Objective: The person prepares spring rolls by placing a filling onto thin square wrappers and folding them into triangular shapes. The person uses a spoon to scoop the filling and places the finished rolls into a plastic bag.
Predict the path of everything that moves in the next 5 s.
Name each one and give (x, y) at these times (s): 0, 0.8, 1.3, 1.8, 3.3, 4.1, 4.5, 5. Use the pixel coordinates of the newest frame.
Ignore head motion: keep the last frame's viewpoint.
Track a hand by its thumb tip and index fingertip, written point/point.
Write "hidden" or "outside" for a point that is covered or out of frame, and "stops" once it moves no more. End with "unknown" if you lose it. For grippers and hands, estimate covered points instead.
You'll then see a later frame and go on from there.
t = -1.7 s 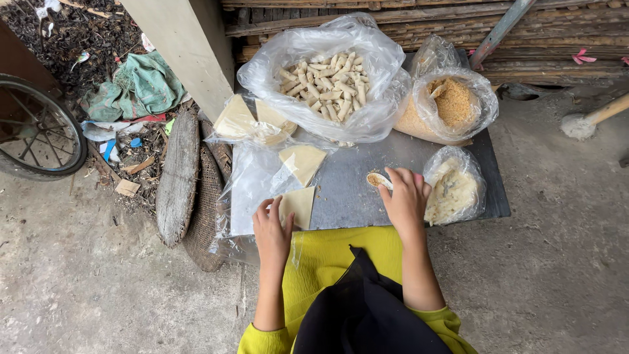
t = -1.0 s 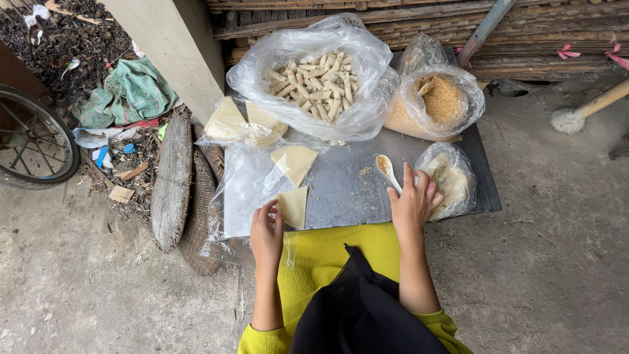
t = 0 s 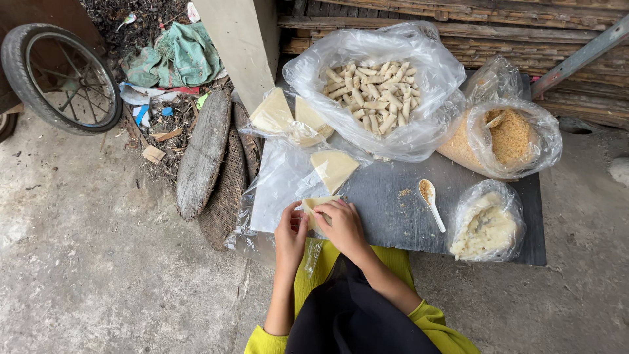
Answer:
thin triangular wrapper: (317, 209) (342, 226) (359, 229) (358, 234) (358, 233) (361, 237) (433, 215) (402, 197)
left hand: (306, 217)/(300, 203) (319, 224)/(314, 221) (322, 229)/(311, 216) (342, 237)/(335, 226) (334, 231)/(331, 227) (326, 228)/(323, 227) (313, 227)/(311, 217) (315, 230)/(318, 221)
right hand: (317, 215)/(317, 210) (343, 221)/(340, 216) (354, 217)/(350, 213) (342, 229)/(338, 223) (337, 235)/(338, 230) (348, 227)/(345, 225) (423, 195)/(421, 193) (371, 200)/(375, 197)

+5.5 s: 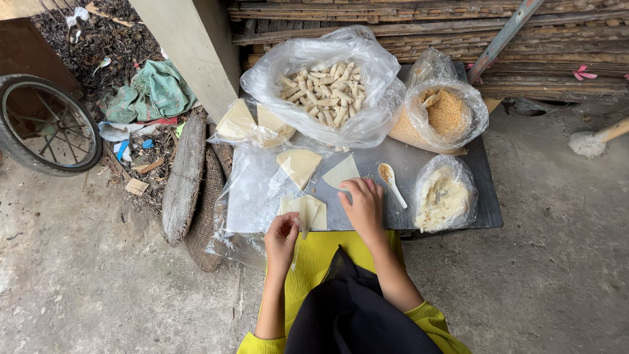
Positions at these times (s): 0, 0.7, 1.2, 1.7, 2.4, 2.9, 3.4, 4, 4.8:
thin triangular wrapper: (308, 211) (350, 160) (335, 176) stops
thin triangular wrapper: hidden (310, 209) (312, 208) (314, 208) (314, 207) (315, 186) (335, 190) (341, 197) (342, 190)
thin triangular wrapper: hidden hidden hidden hidden hidden (317, 213) (316, 214) (318, 217) (335, 211)
left hand: (296, 224)/(296, 215) (311, 231)/(310, 218) (313, 230)/(312, 221) (315, 227)/(312, 222) (314, 227)/(310, 219) (310, 225)/(306, 218) (310, 227)/(305, 223) (310, 233)/(308, 228) (328, 221)/(327, 213)
right hand: (338, 196)/(340, 186) (353, 151)/(351, 149) (340, 186)/(341, 183) (338, 205)/(339, 189) (325, 221)/(323, 220) (328, 176)/(326, 173) (351, 204)/(348, 198) (360, 210)/(358, 204) (348, 214)/(348, 209)

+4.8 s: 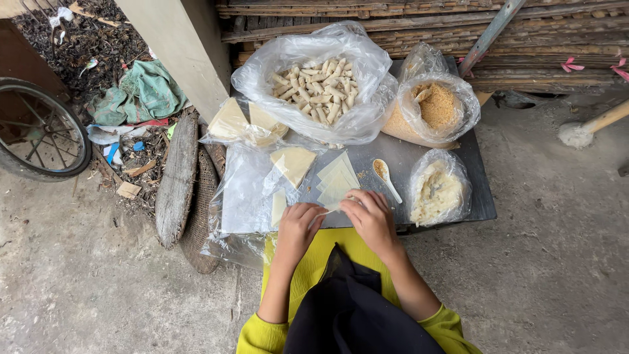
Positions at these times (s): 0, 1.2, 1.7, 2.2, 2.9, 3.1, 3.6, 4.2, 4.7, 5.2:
thin triangular wrapper: (278, 206) (278, 206) (278, 206) (278, 206) (279, 199) (279, 202) (319, 232) (331, 213) (334, 213) (337, 215)
left hand: (324, 218)/(324, 211) (325, 218)/(326, 212) (318, 216)/(320, 206) (322, 220)/(321, 213) (297, 214)/(290, 206) (275, 213)/(270, 208) (306, 224)/(311, 220) (338, 238)/(337, 221) (334, 238)/(332, 222) (328, 226)/(325, 216)
right hand: (344, 211)/(344, 205) (351, 218)/(350, 213) (352, 219)/(351, 212) (357, 216)/(363, 211) (364, 215)/(366, 210) (363, 215)/(364, 211) (343, 230)/(344, 215) (350, 227)/(348, 218) (348, 224)/(353, 218) (349, 222)/(353, 218)

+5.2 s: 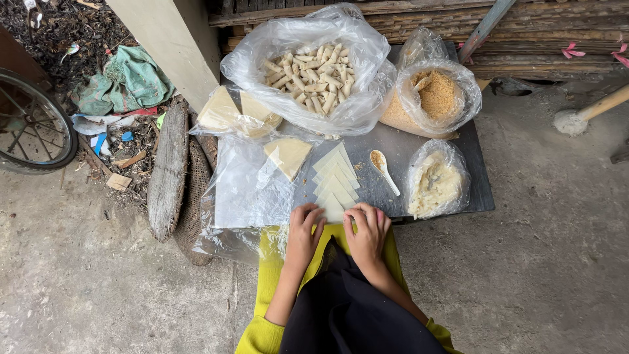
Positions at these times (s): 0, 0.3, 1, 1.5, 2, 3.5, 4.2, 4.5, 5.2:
left hand: (324, 221)/(320, 210) (323, 218)/(319, 207) (327, 215)/(324, 202) (328, 215)/(328, 200) (329, 215)/(329, 200) (331, 214)/(320, 188) stops
right hand: (346, 215)/(349, 212) (348, 211)/(352, 208) (429, 218)/(426, 200) (438, 227)/(429, 205) (437, 226)/(425, 214) (356, 217)/(339, 196) (353, 209)/(343, 188) (355, 201)/(342, 182) (368, 202)/(335, 185)

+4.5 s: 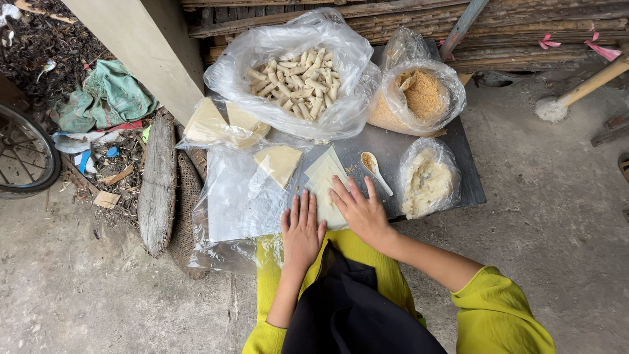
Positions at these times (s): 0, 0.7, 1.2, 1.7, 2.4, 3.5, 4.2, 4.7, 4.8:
right hand: (346, 206)/(332, 187) (359, 205)/(326, 191) (356, 193)/(329, 174) (348, 198)/(319, 181) (344, 194)/(319, 176) (355, 181)/(324, 172) (352, 173)/(328, 154) (354, 164)/(332, 150) (354, 170)/(327, 158)

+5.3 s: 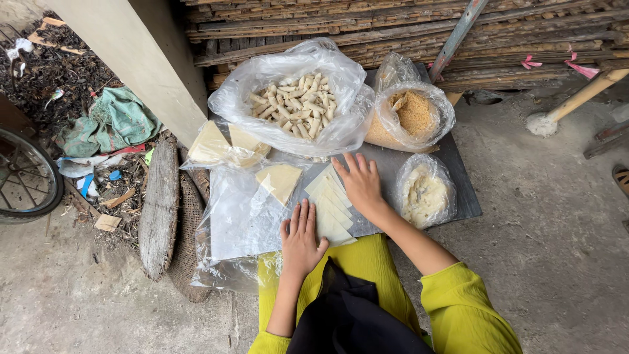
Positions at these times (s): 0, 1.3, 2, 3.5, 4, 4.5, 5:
white plastic spoon: (369, 181) (369, 181) (369, 181) (388, 193) (437, 123) (423, 118) (365, 213)
left hand: (323, 239)/(309, 203) (323, 239)/(309, 205) (322, 239)/(310, 205) (317, 259)/(324, 250) (326, 258)/(332, 256) (332, 255)/(331, 255) (329, 254)/(326, 244)
right hand: (349, 177)/(332, 160) (346, 175)/(333, 162) (340, 185)/(325, 167) (404, 195)/(398, 186) (444, 125)/(443, 122) (441, 129)/(432, 125) (389, 221)/(380, 219)

